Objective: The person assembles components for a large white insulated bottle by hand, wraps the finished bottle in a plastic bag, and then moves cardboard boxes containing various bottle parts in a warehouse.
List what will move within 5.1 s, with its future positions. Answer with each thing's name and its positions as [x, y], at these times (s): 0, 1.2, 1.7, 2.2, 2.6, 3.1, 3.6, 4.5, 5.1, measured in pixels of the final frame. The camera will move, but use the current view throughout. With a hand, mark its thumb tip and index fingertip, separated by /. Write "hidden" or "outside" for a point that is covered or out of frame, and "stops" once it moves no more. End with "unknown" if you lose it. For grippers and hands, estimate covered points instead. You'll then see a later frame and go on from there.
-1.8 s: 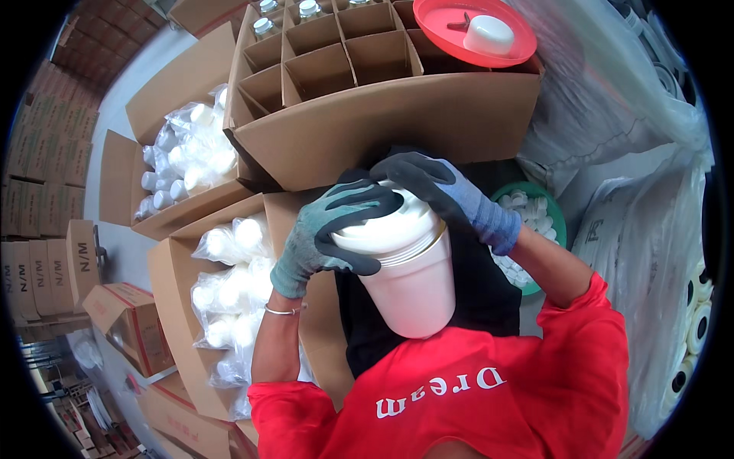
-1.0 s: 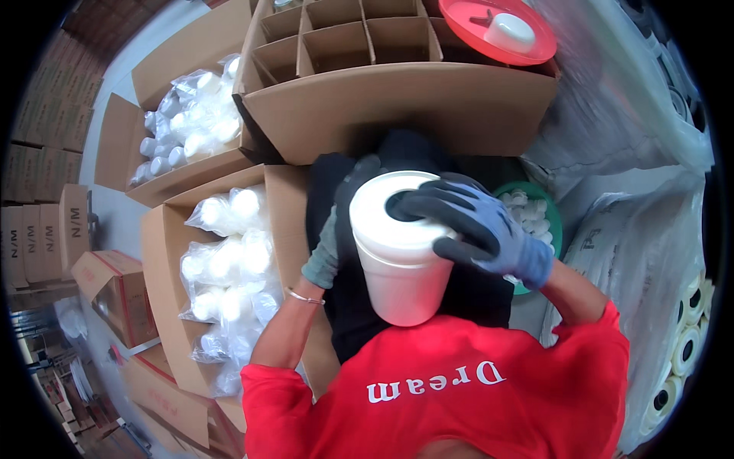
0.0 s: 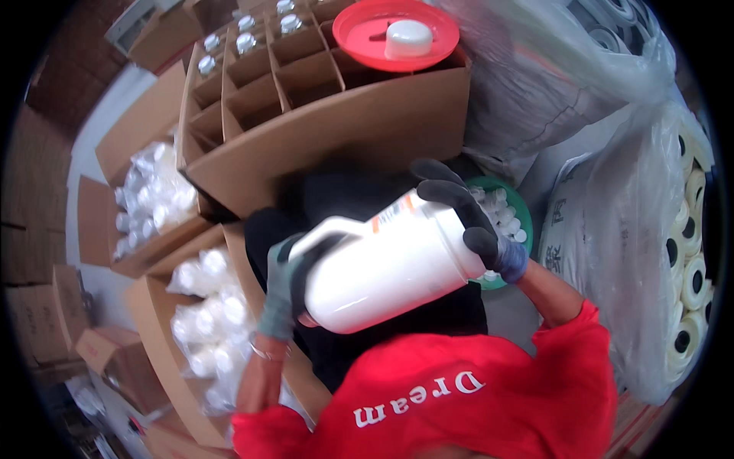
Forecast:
cream-white thermos body with handle: [388, 266] [384, 256] [378, 231] [379, 234] [387, 246] [379, 229] [349, 263] [248, 218] [385, 283]
white thermos base with black center: [456, 233] [454, 224] [446, 206] [440, 191] [444, 199] [425, 173] [333, 199] [365, 232] [389, 256]
cream-white cup lid: [408, 38] [408, 38] [408, 38] [408, 38] [408, 38] [408, 38] [390, 20] [372, 264] hidden
red two-pronged wrench: [378, 37] [378, 37] [378, 37] [378, 37] [378, 37] [378, 37] [378, 37] [378, 37] [438, 109]
left hand: [324, 261]/[324, 236] [295, 261]/[308, 244] [386, 270]/[399, 251] [303, 248]/[305, 228] [316, 260]/[321, 242] [301, 254]/[299, 233] [305, 276]/[306, 253] [246, 260]/[242, 251] [334, 256]/[338, 240]
right hand: [457, 208]/[430, 174] [441, 224]/[403, 169] [439, 205]/[419, 192] [431, 186]/[399, 149] [432, 189]/[403, 156] [393, 158]/[374, 131] [388, 39]/outside [377, 166]/[365, 146] [425, 137]/[386, 106]

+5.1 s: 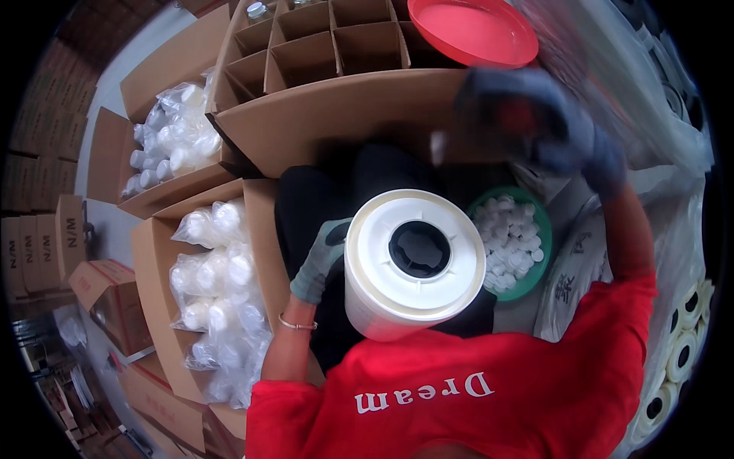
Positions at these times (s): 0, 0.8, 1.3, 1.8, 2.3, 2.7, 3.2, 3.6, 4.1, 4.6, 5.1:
cream-white thermos body with handle: [404, 275] [363, 322] [274, 281] [279, 284] [394, 287] [388, 293] stops
white thermos base with black center: [417, 251] [394, 293] hidden hidden hidden hidden hidden hidden hidden hidden hidden
cream-white cup lid: hidden hidden [199, 203] [220, 193] [366, 201] [357, 209] stops
red two-pronged wrench: [516, 117] [400, 283] [442, 167] [468, 75] [479, 19] stops
clear plastic bag: hidden hidden hidden [390, 225] [301, 69] [301, 45] [252, 87] [328, 117] [322, 95] [272, 104] [304, 129]
left hand: [360, 239]/[367, 222] [312, 340]/[304, 310] [226, 289]/[233, 256] [252, 303]/[245, 284] [349, 301]/[372, 280] [271, 137]/[235, 97] [282, 112]/[280, 100] [240, 157]/[251, 140] [242, 139]/[247, 137] [242, 155]/[243, 145] [296, 163]/[284, 139]
right hand: [497, 143]/[467, 98] [408, 299]/[396, 275] [432, 50]/[423, 8] [409, 226]/[409, 221] [353, 2]/[339, 9] outside [331, 122]/[316, 81] [350, 114]/[350, 89] [378, 93]/[346, 87] [299, 120]/[299, 83] [329, 113]/[331, 87]

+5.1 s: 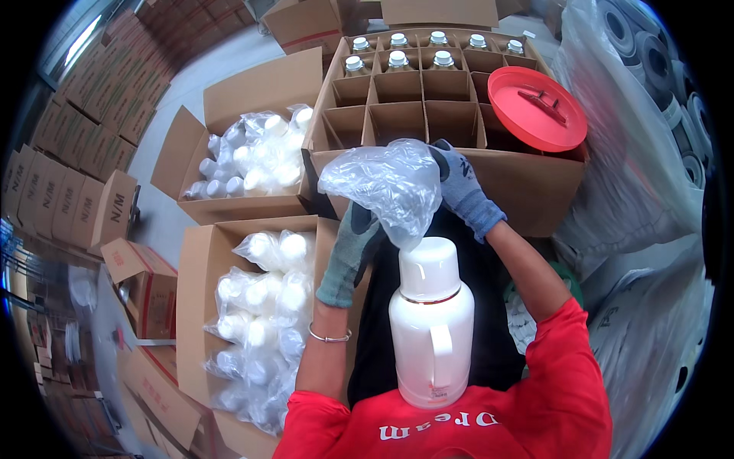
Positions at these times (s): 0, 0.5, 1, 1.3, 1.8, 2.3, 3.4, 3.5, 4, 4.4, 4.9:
cream-white thermos body with handle: [431, 344] [431, 344] [431, 344] [431, 344] [431, 344] [425, 335] [217, 276] [219, 268] [226, 261] stops
cream-white cup lid: [429, 267] [429, 267] [429, 267] [429, 267] [429, 267] [411, 261] [188, 291] [199, 275] [219, 256] stops
clear plastic bag: [388, 187] [357, 184] [402, 259] [407, 293] [381, 281] [412, 319] [208, 280] [213, 271] [219, 260] stops
cardboard box of bagged thermoses: [262, 325] [262, 325] [262, 325] [262, 325] [262, 325] [262, 325] [262, 325] [262, 325] [261, 343] [269, 334] [268, 324]
left hand: [378, 215]/[368, 192] [340, 211]/[341, 195] [394, 325]/[387, 290] [387, 357]/[384, 334] [389, 355]/[373, 329] [378, 406]/[385, 393] [230, 290]/[228, 285] [241, 277]/[239, 275] outside [286, 439]/[293, 429] [205, 409]/[208, 420]
right hand: [411, 177]/[415, 155] [410, 185]/[417, 172] [484, 266]/[491, 240] [474, 343]/[473, 324] [469, 301]/[473, 285] [481, 376]/[473, 362] [319, 293]/[307, 283] [329, 283]/[322, 273] [294, 261]/[278, 242] [319, 225]/[314, 201] [334, 223]/[339, 209]

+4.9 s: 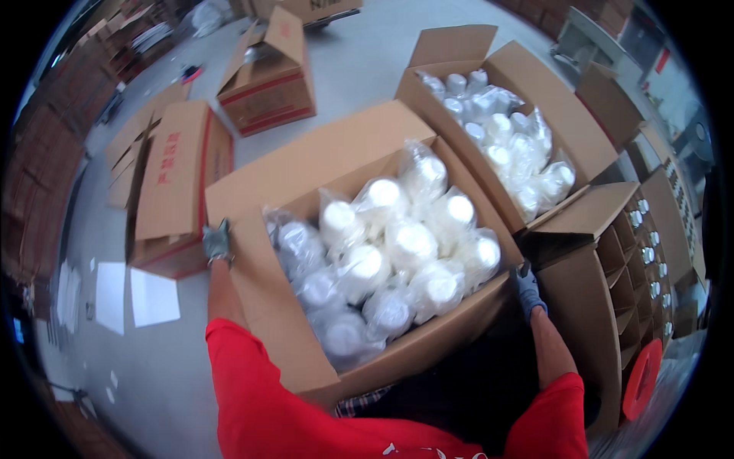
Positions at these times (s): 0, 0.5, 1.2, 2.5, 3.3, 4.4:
cardboard box of bagged thermoses: [373, 258] [362, 264] [334, 282] [324, 301] [326, 293] [292, 239]
left hand: [200, 224]/[185, 231] [189, 251]/[192, 245] [158, 306]/[164, 304] [236, 326]/[222, 294] [236, 303]/[226, 277] [252, 275]/[222, 263]
right hand: [497, 262]/[507, 256] [497, 263]/[499, 252] [496, 225]/[489, 221] [447, 297]/[428, 291] [369, 348]/[383, 294] [495, 310]/[501, 290]

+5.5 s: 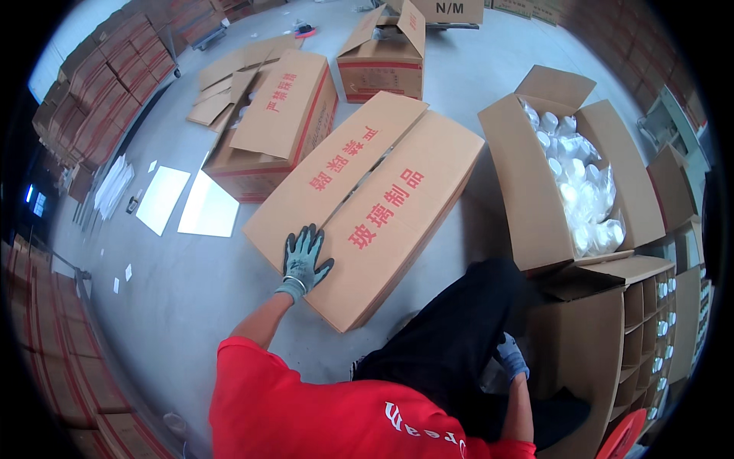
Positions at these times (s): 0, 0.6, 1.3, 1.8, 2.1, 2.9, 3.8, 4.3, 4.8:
cardboard box of bagged thermoses: [367, 207] [370, 204] [368, 162] [360, 130] [369, 126] [381, 126] stops
cardboard box of thermos shells: [568, 184] [568, 184] [568, 184] [568, 187] [571, 186] [563, 200] [548, 176] [525, 220] [524, 231]
left hand: [331, 262]/[322, 231] [361, 317]/[336, 283] [324, 253]/[304, 217] [345, 179]/[324, 155] [346, 179]/[323, 153] [527, 205]/[532, 191] [541, 227]/[536, 214] [563, 288]/[560, 280] [462, 246]/[461, 211]
right hand: [490, 341]/[488, 334] [478, 370]/[479, 364] [482, 349]/[485, 346] [561, 253]/[573, 242] [548, 245]/[556, 244] [561, 304]/[584, 289] [582, 263]/[599, 263] [566, 283]/[565, 280] [555, 297]/[563, 286]

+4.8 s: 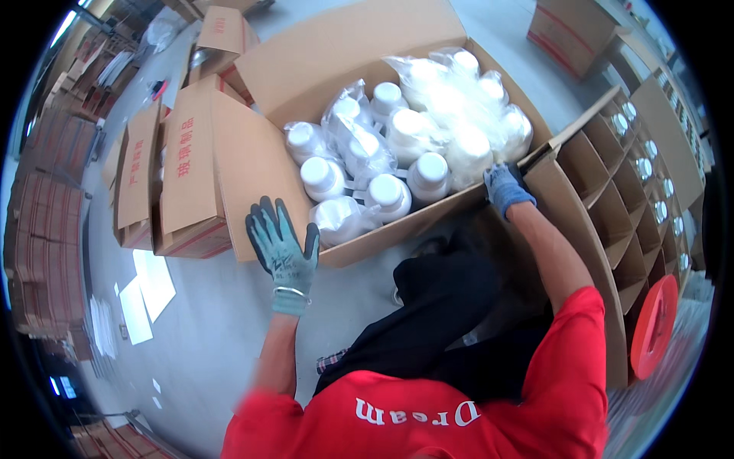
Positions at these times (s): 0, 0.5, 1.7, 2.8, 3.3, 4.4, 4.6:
lavender-white thermos shell with handle: [429, 184] [429, 184] [464, 149] [517, 395] [502, 379] [443, 370] [417, 372]
lavender-white cup lid: [431, 169] [431, 169] [461, 125] [653, 353] stops
silver glass thermos liner: hidden hidden [660, 220] [660, 220] [663, 207] [462, 291] hidden
left hand: [308, 228]/[276, 201] [295, 229]/[311, 225] [427, 197]/[432, 189] [537, 361]/[536, 357] [513, 348]/[513, 353] [463, 298]/[474, 259] [377, 312]/[385, 288]
right hand: [487, 195]/[489, 179] [442, 211]/[443, 200] [545, 302]/[566, 272] [670, 248]/[678, 245] [672, 194]/[684, 194] [482, 440]/[514, 413] outside/[499, 427]

